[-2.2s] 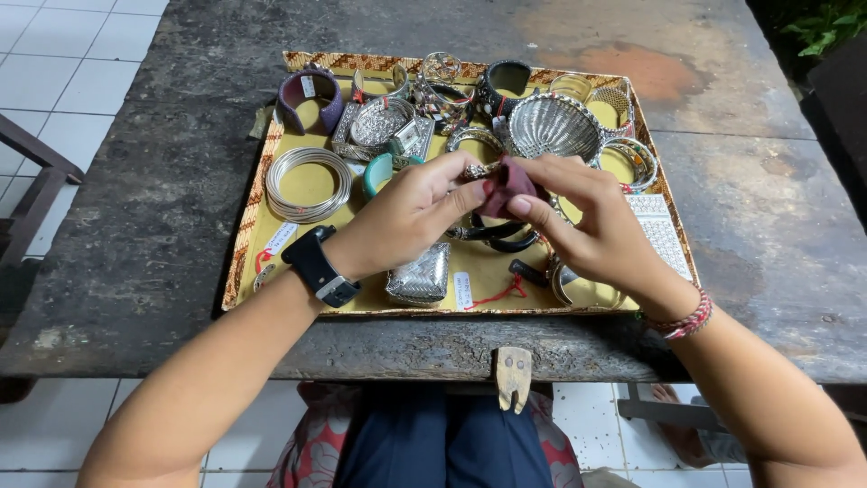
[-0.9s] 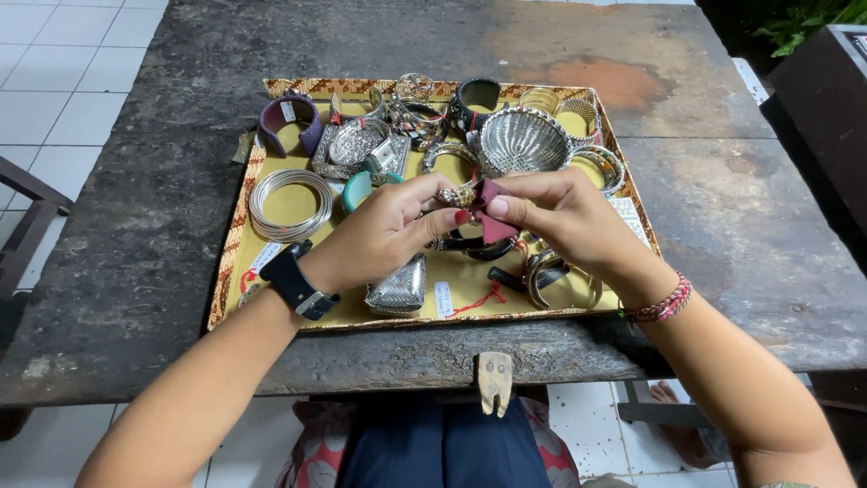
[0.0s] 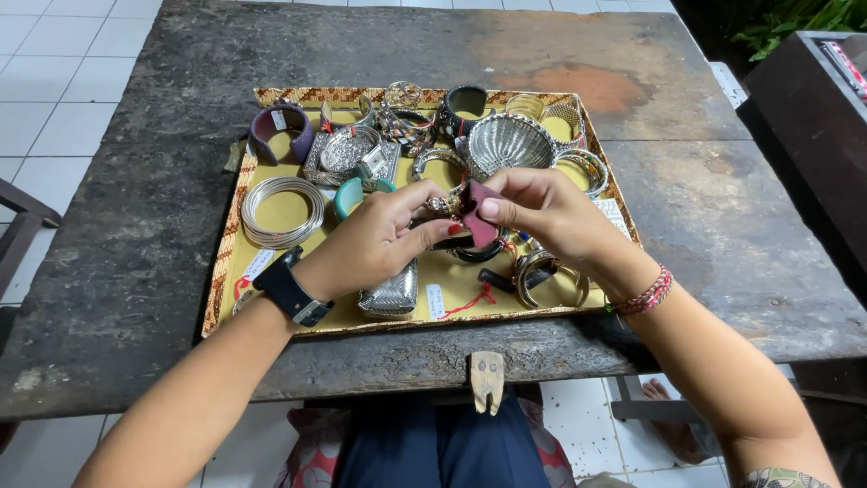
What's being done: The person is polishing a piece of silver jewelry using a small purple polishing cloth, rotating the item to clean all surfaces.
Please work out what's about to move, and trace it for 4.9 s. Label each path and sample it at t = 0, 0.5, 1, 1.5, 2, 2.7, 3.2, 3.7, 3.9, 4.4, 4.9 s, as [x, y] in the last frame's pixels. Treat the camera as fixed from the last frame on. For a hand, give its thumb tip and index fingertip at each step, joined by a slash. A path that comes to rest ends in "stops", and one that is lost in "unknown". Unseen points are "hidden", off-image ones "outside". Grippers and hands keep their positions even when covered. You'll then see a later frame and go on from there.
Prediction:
small purple polishing cloth: [480, 214] [464, 209] [467, 198] [486, 174] [505, 182] [475, 199] [484, 195] [472, 208] [469, 211] [460, 216] [449, 202]
black bangle with ornate silver decoration: [448, 211] [435, 209] [462, 232] [463, 229] [463, 229] [453, 228] [453, 241] [448, 238] [443, 237] [435, 225] [444, 233]
left hand: [449, 225]/[456, 210] [445, 220]/[454, 207] [454, 239]/[461, 230] [457, 243]/[464, 227] [460, 244]/[462, 229] [457, 221]/[452, 231] [456, 241]/[461, 240] [452, 238]/[457, 224] [451, 233]/[441, 214] [450, 217]/[441, 219] [453, 215]/[440, 230]
right hand: [475, 214]/[469, 216] [467, 206]/[461, 196] [467, 207]/[459, 207] [493, 171]/[466, 169] [509, 162]/[477, 167] [480, 209]/[460, 216] [482, 200]/[477, 184] [484, 195]/[491, 246] [480, 208]/[458, 219] [459, 224]/[447, 204] [458, 207]/[455, 205]

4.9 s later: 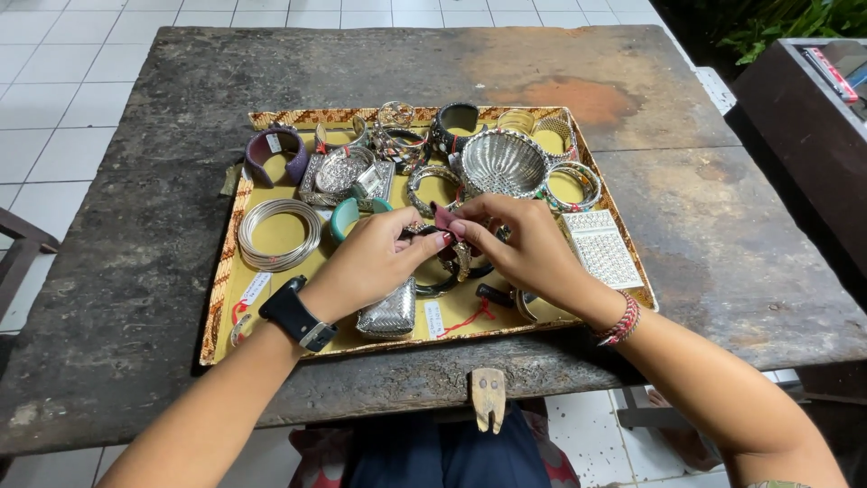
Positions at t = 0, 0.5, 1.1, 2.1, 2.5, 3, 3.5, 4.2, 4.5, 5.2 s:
small purple polishing cloth: [444, 220] [448, 222] [447, 221] [454, 245] [465, 204] [463, 216] [471, 211] [478, 217] [477, 217] [508, 161]
black bangle with ornate silver decoration: [440, 249] [444, 249] [445, 248] [435, 253] [435, 206] [436, 207] [448, 216] [451, 212] [452, 207] [446, 221]
left hand: [448, 232]/[436, 247] [442, 220]/[433, 251] [445, 222]/[428, 254] [459, 257]/[434, 248] [461, 245]/[426, 205] [443, 254]/[435, 240] [440, 245]/[448, 206] [441, 246]/[448, 209] [443, 246]/[451, 200] [419, 207]/[449, 197]
right hand: [454, 224]/[451, 222] [451, 227]/[436, 225] [448, 230]/[445, 226] [460, 257]/[450, 254] [469, 205]/[457, 202] [456, 219]/[457, 219] [460, 200]/[464, 211] [472, 202]/[477, 213] [466, 208]/[473, 219] [531, 153]/[513, 150]

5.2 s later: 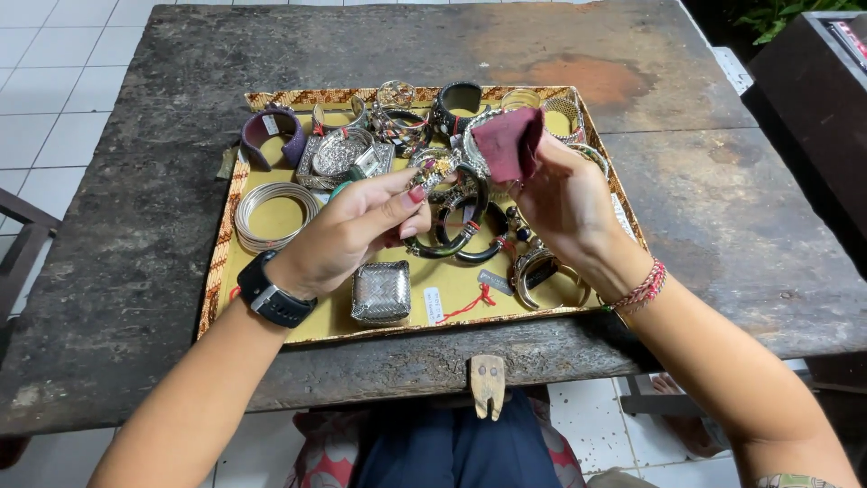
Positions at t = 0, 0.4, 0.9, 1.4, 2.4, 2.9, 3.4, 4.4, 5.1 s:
small purple polishing cloth: [509, 144] [493, 155] [473, 204] [455, 218] [481, 188] [476, 192] [467, 192] [452, 211] [445, 214]
black bangle with ornate silver decoration: [444, 206] [455, 228] [453, 238] [445, 253] [459, 227] [460, 228] [458, 229] [451, 246] [443, 250]
left hand: [416, 192]/[447, 181] [423, 210]/[461, 195] [428, 217]/[467, 203] [441, 220]/[475, 238] [442, 232]/[464, 212] [440, 227]/[462, 203] [442, 225]/[465, 211] [448, 235]/[469, 227] [449, 239]/[465, 242]
right hand: [534, 135]/[515, 132] [516, 145]/[501, 146] [483, 185]/[442, 183] [438, 243]/[432, 176] [463, 193]/[444, 168] [470, 193]/[447, 169] [474, 190]/[445, 174] [457, 221]/[448, 187] [461, 220]/[443, 195]

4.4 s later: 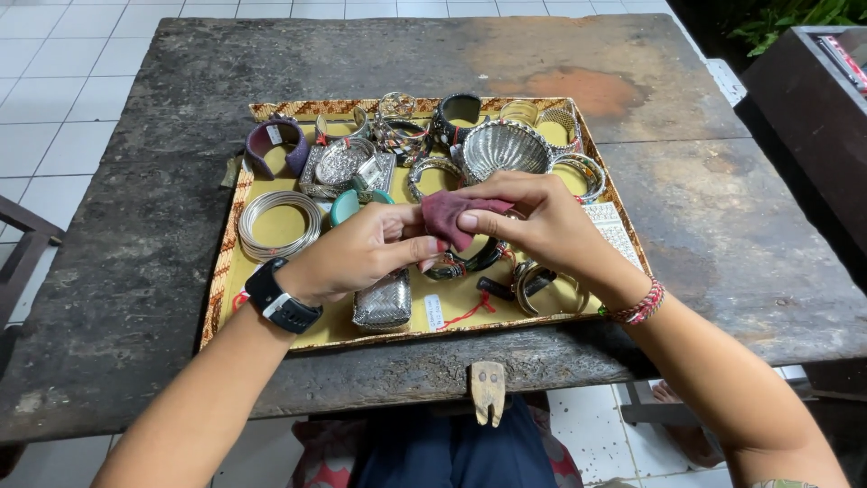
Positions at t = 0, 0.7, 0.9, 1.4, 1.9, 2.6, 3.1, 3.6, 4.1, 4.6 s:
small purple polishing cloth: [454, 216] [447, 219] [448, 214] [442, 208] [421, 195] [442, 179] [434, 147] [438, 152] [488, 142] [493, 134]
black bangle with ornate silver decoration: [452, 249] [445, 253] [441, 252] [438, 248] [440, 237] [448, 221] [436, 190] [432, 199] [441, 180] [447, 181]
left hand: [450, 239]/[471, 232] [451, 243]/[467, 245] [442, 235]/[459, 241] [442, 226]/[456, 234] [438, 218]/[445, 232] [456, 201]/[454, 215] [447, 203]/[452, 176] [441, 200]/[457, 183] [444, 196]/[449, 182] [447, 197]/[447, 180]
right hand: [459, 226]/[449, 193] [462, 224]/[445, 201] [463, 209]/[442, 199] [465, 194]/[439, 194] [449, 172]/[430, 176] [475, 174]/[456, 168] [454, 180]/[452, 158] [463, 167]/[459, 164] [512, 125]/[520, 124] [521, 131]/[532, 132]

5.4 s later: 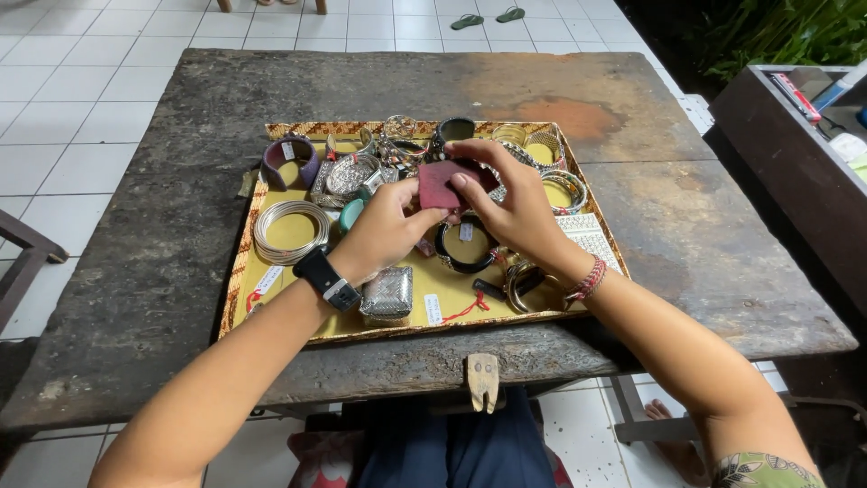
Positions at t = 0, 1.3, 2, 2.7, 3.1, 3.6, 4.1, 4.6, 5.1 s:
small purple polishing cloth: [448, 184] [471, 250] [455, 236] [510, 133] [495, 168] [486, 192] [480, 231] [479, 211] [465, 215]
black bangle with ornate silver decoration: [442, 214] [457, 255] [459, 257] [469, 210] [461, 214] [457, 238] [452, 249] [453, 251] [449, 234]
left hand: [446, 214]/[459, 202] [466, 253]/[491, 249] [451, 263]/[480, 266] [464, 218]/[460, 230] [450, 213]/[448, 226] [448, 211]/[440, 240] [466, 207]/[414, 250] [456, 214]/[413, 251] [451, 186]/[408, 240]
right hand: [453, 176]/[451, 144] [484, 258]/[483, 281] [473, 251]/[469, 280] [510, 144]/[497, 148] [511, 154]/[504, 181] [497, 175]/[509, 202] [471, 218]/[472, 207] [490, 188]/[494, 184] [473, 201]/[469, 195]

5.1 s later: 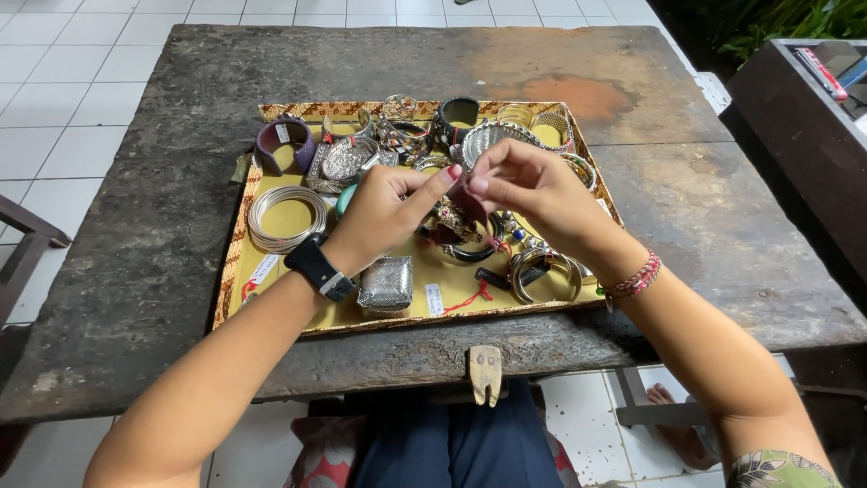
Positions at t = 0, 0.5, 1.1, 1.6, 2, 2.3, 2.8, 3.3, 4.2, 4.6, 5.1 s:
small purple polishing cloth: [467, 201] [465, 219] [467, 197] [467, 212] [462, 210] [464, 202] [463, 207] [467, 199] [476, 230] [474, 217] [466, 222]
left hand: [453, 170]/[407, 228] [459, 172]/[419, 227] [449, 165]/[409, 219] [464, 168]/[411, 229] [469, 174]/[417, 232] [452, 167]/[410, 222] [466, 180]/[421, 235] [455, 172]/[414, 226] [471, 191]/[425, 242] [460, 176]/[409, 227] [470, 183]/[415, 236]
right hand: [477, 185]/[472, 179] [458, 204]/[451, 207] [466, 199]/[455, 196] [466, 210]/[450, 204] [459, 208]/[456, 216] [469, 206]/[456, 200] [458, 213]/[462, 204] [464, 211]/[468, 203] [465, 227]/[463, 214] [476, 232]/[473, 217] [463, 223]/[463, 210]

